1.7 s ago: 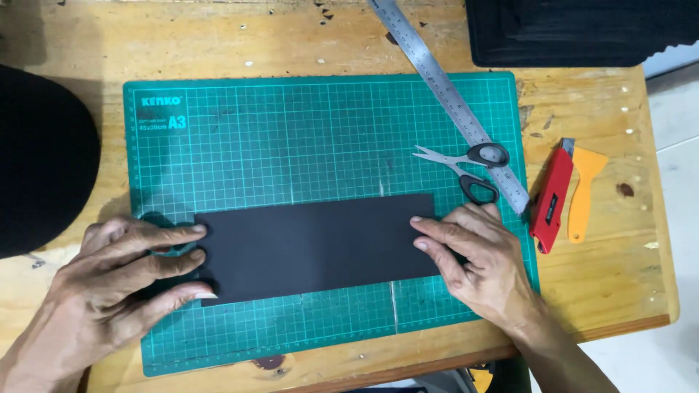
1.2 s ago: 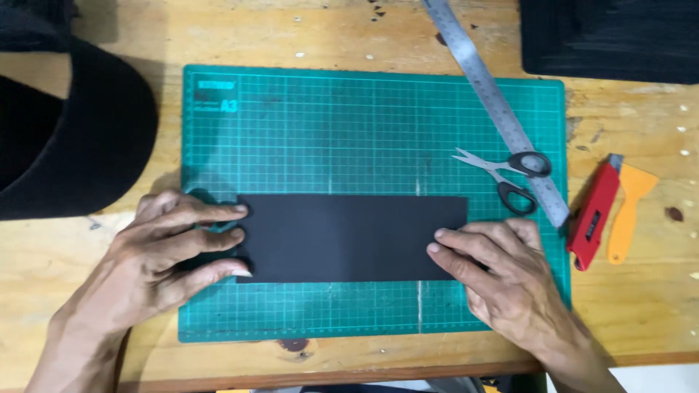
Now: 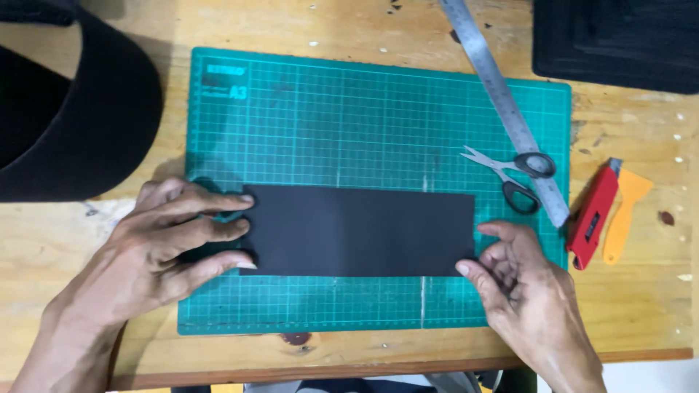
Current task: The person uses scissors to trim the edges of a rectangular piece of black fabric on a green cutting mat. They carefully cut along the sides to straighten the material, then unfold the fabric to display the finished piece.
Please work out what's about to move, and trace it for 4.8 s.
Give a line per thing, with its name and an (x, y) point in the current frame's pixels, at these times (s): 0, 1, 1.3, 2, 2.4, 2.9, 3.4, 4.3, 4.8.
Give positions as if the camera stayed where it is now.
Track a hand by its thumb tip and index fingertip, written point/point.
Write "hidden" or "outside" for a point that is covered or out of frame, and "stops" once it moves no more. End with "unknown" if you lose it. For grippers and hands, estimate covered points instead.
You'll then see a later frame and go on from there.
left hand: (240, 267)/(247, 232) (237, 266)/(246, 234) (245, 266)/(246, 234) (235, 272)/(234, 241) (228, 276)/(234, 241) (233, 271)/(245, 227) (237, 268)/(241, 231) (229, 272)/(240, 245) (237, 275)/(244, 239)
right hand: (466, 265)/(484, 228) (456, 252)/(465, 253) (457, 252)/(464, 250) (461, 240)/(469, 239) (474, 244)/(482, 234) (480, 240)/(487, 232) (475, 246)/(484, 237) (477, 247)/(483, 235) (469, 242)/(474, 237)

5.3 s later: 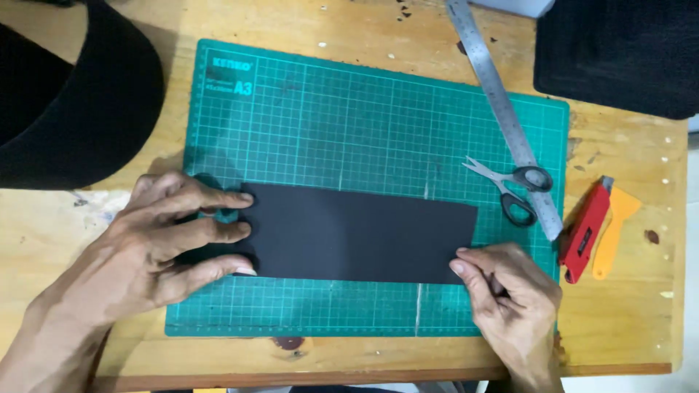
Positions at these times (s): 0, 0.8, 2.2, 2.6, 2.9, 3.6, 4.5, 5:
left hand: (237, 270)/(244, 238) (248, 274)/(246, 238) (242, 274)/(248, 236) (239, 271)/(246, 239) (241, 280)/(242, 241) (227, 261)/(241, 242) (298, 249)/(281, 234) (445, 251)/(438, 246)
right hand: (459, 260)/(460, 258) (453, 280)/(413, 261) (467, 275)/(443, 264) (464, 279)/(440, 246) (459, 279)/(440, 250) (476, 258)/(451, 234) (447, 276)/(437, 245) (451, 275)/(444, 246)

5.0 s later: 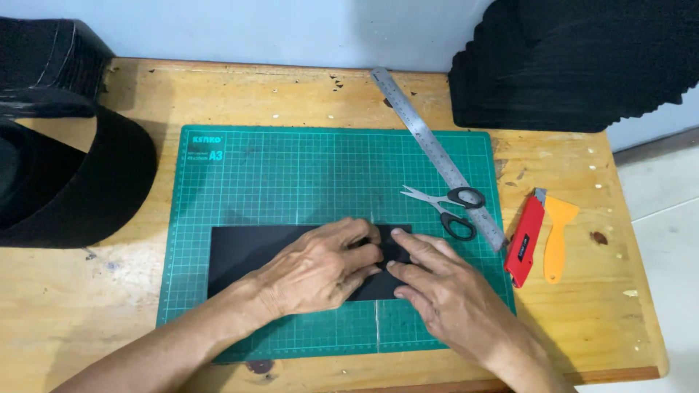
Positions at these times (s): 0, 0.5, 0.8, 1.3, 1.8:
black-handled scissors: (441, 205) (440, 204) (428, 186) (422, 176) (422, 176)
left hand: (376, 267)/(373, 263) (392, 296)/(409, 263) (393, 296)/(410, 265) (388, 295)/(406, 276) (391, 304)/(410, 280)
right hand: (395, 291)/(386, 265) (452, 214)/(456, 192) (435, 182)/(442, 181) (465, 220)/(483, 194) (463, 209)/(477, 222)

